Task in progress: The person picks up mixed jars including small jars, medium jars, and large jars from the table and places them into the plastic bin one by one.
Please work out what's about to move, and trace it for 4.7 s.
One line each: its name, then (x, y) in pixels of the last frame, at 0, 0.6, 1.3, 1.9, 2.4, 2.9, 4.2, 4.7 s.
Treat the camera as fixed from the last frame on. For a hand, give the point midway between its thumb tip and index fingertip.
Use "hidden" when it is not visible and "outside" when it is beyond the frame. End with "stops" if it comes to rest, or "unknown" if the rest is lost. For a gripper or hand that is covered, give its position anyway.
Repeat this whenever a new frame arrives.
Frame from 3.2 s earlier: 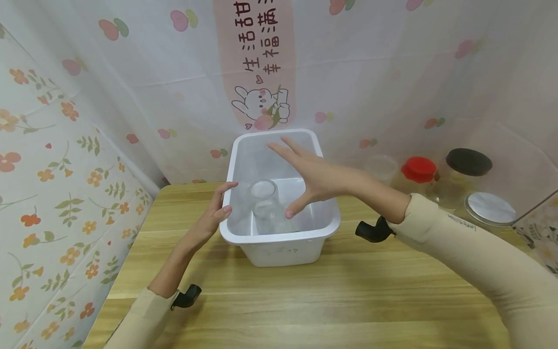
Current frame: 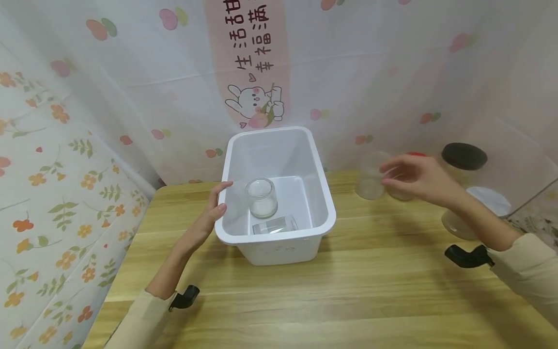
right hand: (388, 178) (423, 171) (452, 171) (463, 176) (465, 180) (469, 184) (493, 188) (483, 196)

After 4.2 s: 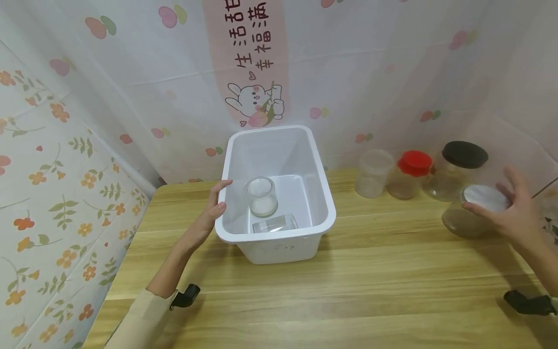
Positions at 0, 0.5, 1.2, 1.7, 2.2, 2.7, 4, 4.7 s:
clear jar with silver lid: (474, 210) (475, 210) (467, 210) (453, 210) (444, 206) (436, 202) (414, 191) (403, 187)
right hand: (493, 186) (484, 195) (476, 194) (458, 195) (450, 192) (442, 189) (419, 180) (408, 176)

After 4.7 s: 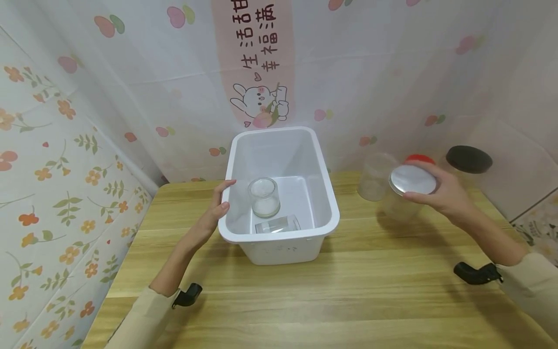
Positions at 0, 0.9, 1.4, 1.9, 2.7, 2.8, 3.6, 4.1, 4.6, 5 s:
clear jar with silver lid: (406, 191) (394, 183) (379, 179) (369, 175) (358, 162) (356, 160) (343, 148) (335, 140) (323, 135) (310, 139)
right hand: (411, 180) (397, 170) (381, 167) (368, 164) (355, 148) (353, 147) (337, 138) (327, 132) (316, 127) (301, 132)

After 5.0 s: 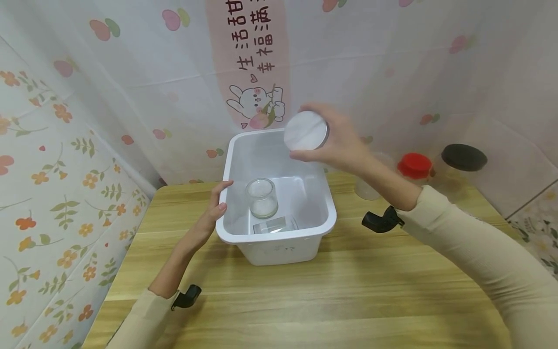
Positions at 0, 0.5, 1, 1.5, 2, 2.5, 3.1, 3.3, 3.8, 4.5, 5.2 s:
clear jar with silver lid: (306, 140) (293, 148) (286, 156) (286, 196) stops
right hand: (298, 133) (285, 141) (278, 150) (281, 159) (316, 157) (346, 167) (365, 173) (370, 175) (384, 179) (397, 190) (400, 185)

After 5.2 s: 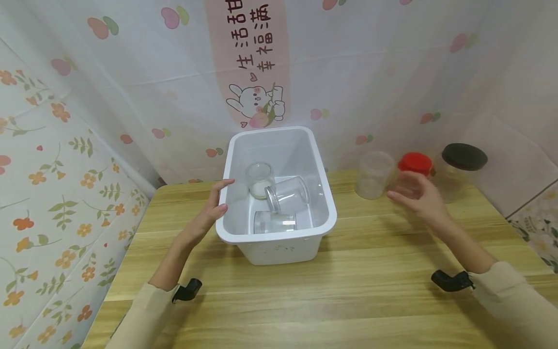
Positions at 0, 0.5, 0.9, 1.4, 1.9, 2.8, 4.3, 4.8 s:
right hand: (400, 185) (395, 180) (387, 178) (383, 171) (381, 165) (373, 163) (382, 167) (378, 164)

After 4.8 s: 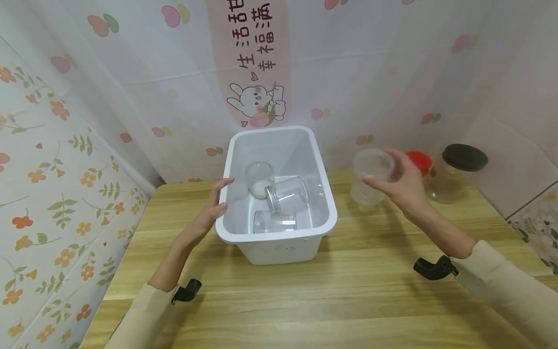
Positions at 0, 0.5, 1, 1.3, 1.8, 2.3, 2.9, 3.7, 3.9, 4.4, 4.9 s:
frosted translucent plastic jar: (371, 176) (366, 172) (360, 167) (356, 164) (352, 159) (348, 150) (339, 140) (320, 135) (314, 134) (300, 136) (289, 143)
right hand: (378, 164) (373, 159) (366, 154) (362, 152) (358, 145) (353, 136) (342, 128) (320, 126) (315, 125) (302, 127) (289, 136)

